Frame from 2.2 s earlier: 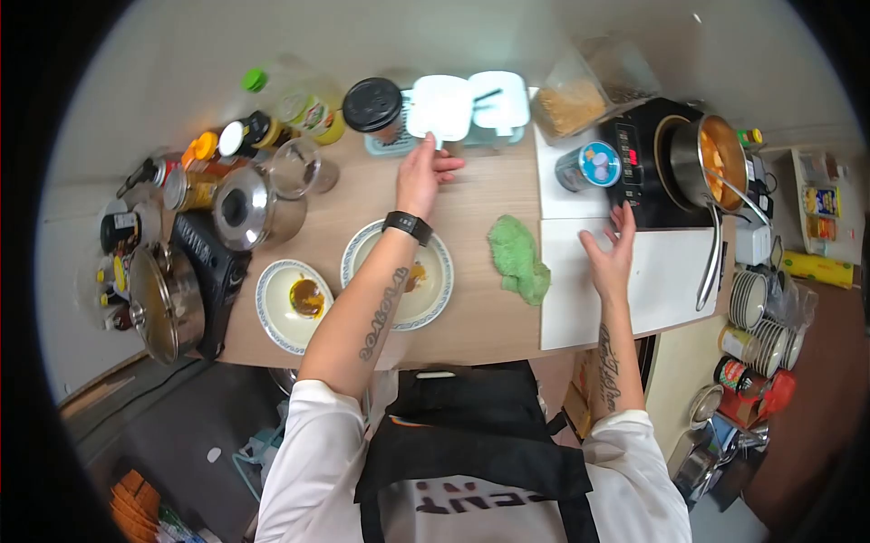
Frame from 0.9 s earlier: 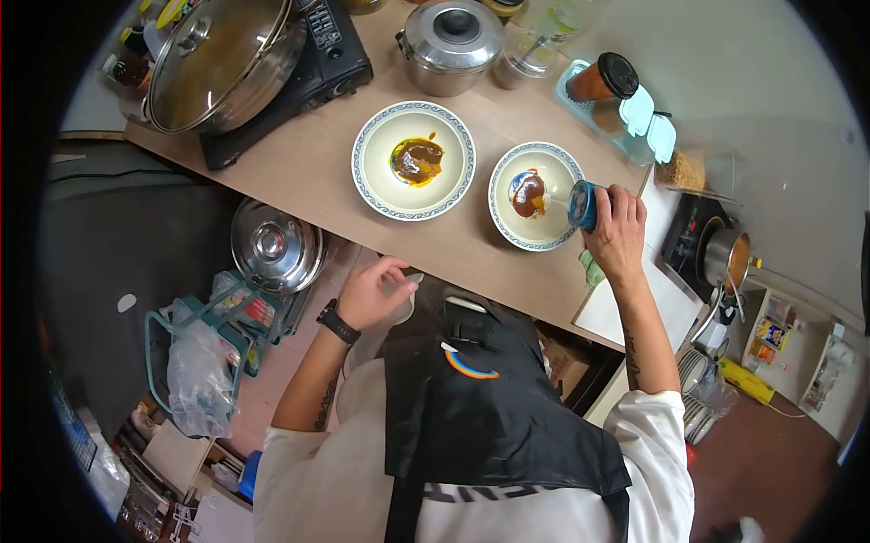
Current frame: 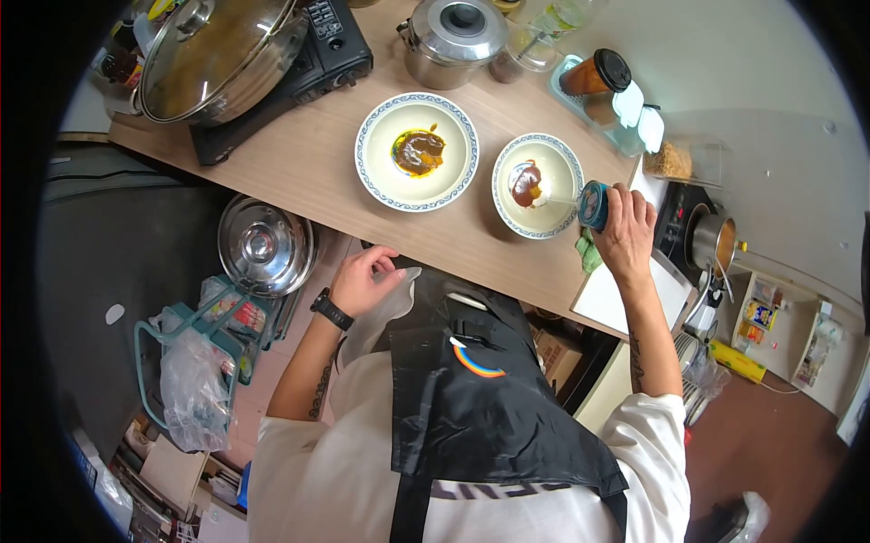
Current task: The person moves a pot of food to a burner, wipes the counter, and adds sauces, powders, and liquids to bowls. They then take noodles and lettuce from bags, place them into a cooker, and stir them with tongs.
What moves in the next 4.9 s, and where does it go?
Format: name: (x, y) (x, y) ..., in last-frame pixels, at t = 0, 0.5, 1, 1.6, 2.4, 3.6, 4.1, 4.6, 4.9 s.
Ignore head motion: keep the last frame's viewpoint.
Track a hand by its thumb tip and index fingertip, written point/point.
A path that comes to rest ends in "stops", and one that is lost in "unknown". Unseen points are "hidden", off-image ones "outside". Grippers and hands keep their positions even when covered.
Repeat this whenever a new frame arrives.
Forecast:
blue-topped can: (597, 206) (596, 209) (604, 219) (489, 160) (473, 125) (461, 128) (485, 150) (492, 177) (579, 191)
left hand: (401, 273)/(394, 256) (384, 246)/(379, 236) (363, 178)/(345, 161) (359, 202)/(356, 182) (335, 248)/(342, 239) (328, 244)/(335, 236) (328, 241)/(335, 234) (334, 240)/(342, 234) (345, 241)/(350, 235)
right hand: (597, 225)/(610, 188) (594, 226)/(611, 190) (580, 223)/(625, 204) (493, 165)/(484, 143) (474, 132)/(456, 111) (463, 136)/(444, 115) (472, 180)/(498, 123) (467, 205)/(517, 149) (572, 214)/(610, 170)

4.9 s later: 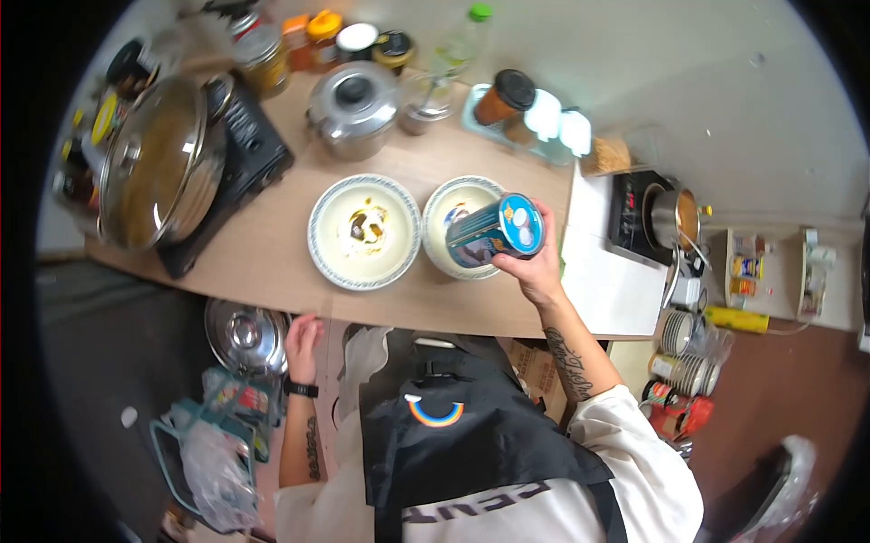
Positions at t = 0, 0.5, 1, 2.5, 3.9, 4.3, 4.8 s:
blue-topped can: (496, 231) (609, 204) (611, 201) hidden hidden hidden hidden
left hand: (310, 323)/(314, 316) (367, 342)/(363, 341) (395, 363)/(395, 355) outside outside outside outside
right hand: (490, 259)/(523, 200) (601, 208)/(625, 203) (542, 370)/(532, 358) outside outside outside outside

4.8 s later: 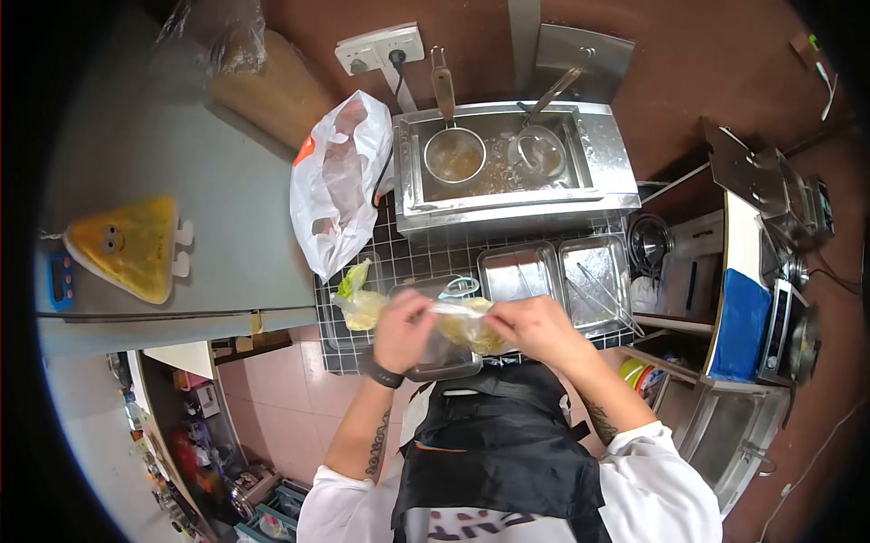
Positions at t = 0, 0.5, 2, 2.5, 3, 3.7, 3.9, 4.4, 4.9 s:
clear plastic noodle bag: (469, 327) (549, 285) (504, 310) (565, 203) (509, 146) (425, 116) (434, 120) (369, 289) hidden
portion of yellow noodles: (472, 333) (526, 285) (500, 314) (553, 236) (516, 168) (453, 159) stops
left hand: (440, 318)/(438, 312) (459, 239)/(467, 231) (507, 258)/(517, 265) (535, 253)/(528, 250) (549, 243)/(544, 212) (482, 177)/(461, 154) (479, 187)/(473, 175) (417, 297)/(436, 289) (325, 173)/(328, 180)
right hand: (488, 328)/(493, 320) (575, 262)/(575, 260) (551, 292)/(501, 270) (592, 231)/(546, 199) (535, 161)/(513, 154) (466, 97)/(469, 89) (490, 104)/(490, 98) (456, 292)/(449, 284) (432, 330)/(428, 311)

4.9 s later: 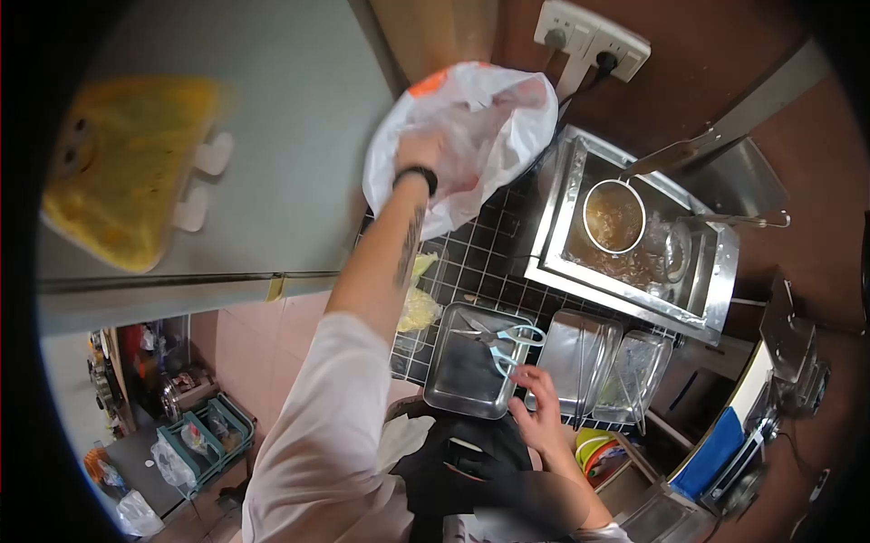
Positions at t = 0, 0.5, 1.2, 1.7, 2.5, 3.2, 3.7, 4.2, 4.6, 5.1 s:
clear plastic noodle bag: (417, 310) (417, 310) (387, 337) (481, 400) (551, 434) (599, 407) (696, 385) (713, 403) (696, 397) (746, 315)
portion of yellow noodles: (417, 312) (417, 312) (385, 343) (465, 384) (567, 411) (586, 418) (677, 351) (708, 375) (697, 393) (707, 273)
left hand: (438, 133)/(433, 141) (451, 153)/(444, 133) (353, 332)/(353, 329) (421, 375)/(445, 364) (562, 416)/(573, 395) (598, 396)/(603, 380) (690, 473)/(699, 470) (738, 400)/(755, 367) (688, 370)/(688, 365) (734, 371)/(745, 363)
right hand: (511, 401)/(513, 378) (472, 375)/(475, 363) (416, 343)/(421, 335) (558, 460)/(542, 444) (614, 452)/(588, 377) (647, 414)/(627, 400) (707, 384)/(700, 352) (714, 416)/(745, 373) (740, 398)/(732, 367) (733, 276)/(719, 268)

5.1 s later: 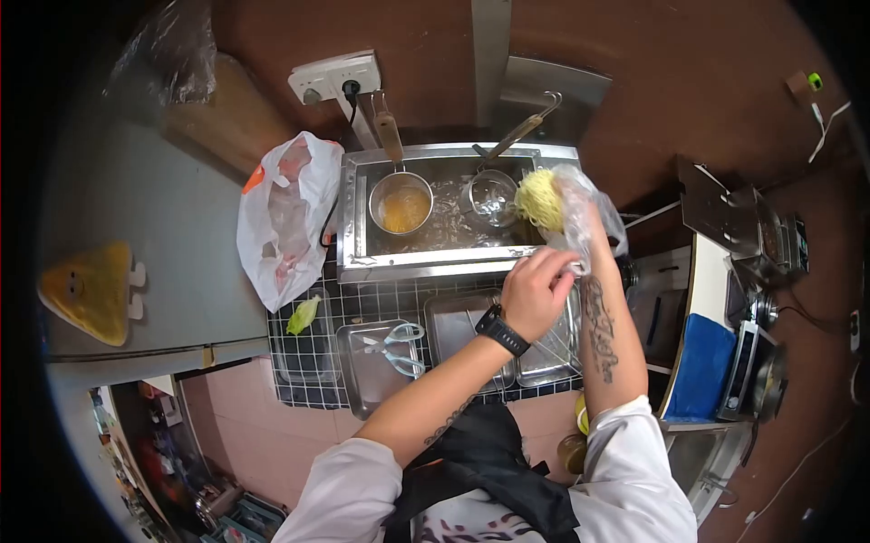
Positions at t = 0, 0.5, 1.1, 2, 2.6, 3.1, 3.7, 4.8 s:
clear plastic noodle bag: (585, 214) (495, 324) (288, 230) (292, 211) stops
portion of yellow noodles: (541, 200) (492, 209) stops
small lettuce head: (303, 315) (303, 315) (303, 315) (308, 310) (321, 355) (338, 394) (348, 386) (350, 378)
left hand: (570, 275)/(577, 261) (469, 329)/(462, 278) (279, 251)/(271, 243) (283, 300)/(280, 298) (305, 367)/(298, 348) (319, 416)/(305, 382) (328, 404)/(318, 372) (333, 408)/(333, 381)
right hand: (552, 186)/(540, 187) (482, 296)/(468, 291) (500, 135)/(508, 125) (508, 288)/(509, 274) (304, 376)/(305, 358) (323, 414)/(317, 395) (337, 414)/(325, 378) (352, 398)/(356, 382)

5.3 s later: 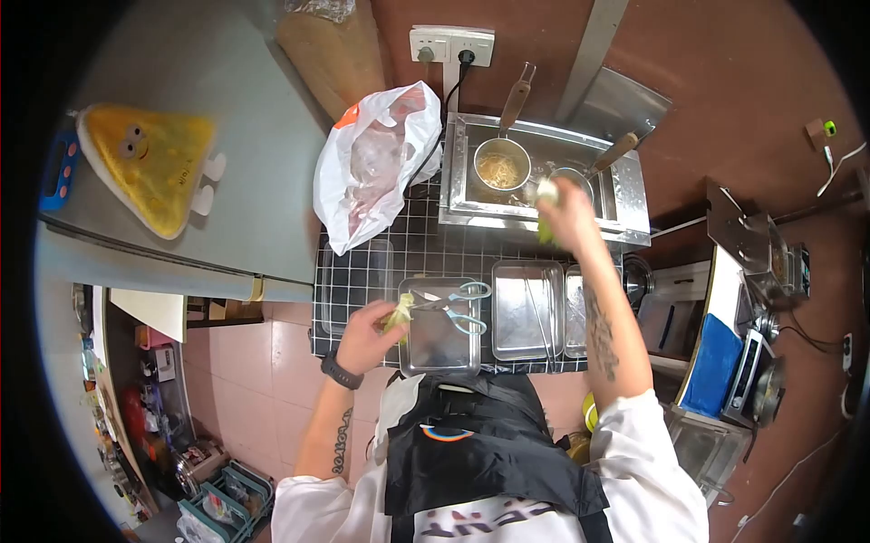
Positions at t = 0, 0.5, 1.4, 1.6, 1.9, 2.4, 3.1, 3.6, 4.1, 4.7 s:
small lettuce head: (400, 314) (388, 356) outside outside outside outside hidden hidden hidden hidden
torn lettuce leaves: (546, 210) (534, 186) stops
metal tongs: (544, 315) (544, 315) (544, 315) (544, 315) (544, 315) (544, 315) (544, 315) (544, 315) (547, 316) (610, 203)
left hand: (405, 328)/(403, 314) (393, 365)/(393, 354) outside outside outside outside outside/(349, 541) (361, 489)/(358, 478) (390, 441)/(387, 434) (454, 371)/(449, 355)
right hand: (538, 199)/(548, 189) (523, 292)/(518, 294) outside outside outside outside outside (502, 508)/(502, 508) (543, 341)/(551, 332) (660, 221)/(654, 208)

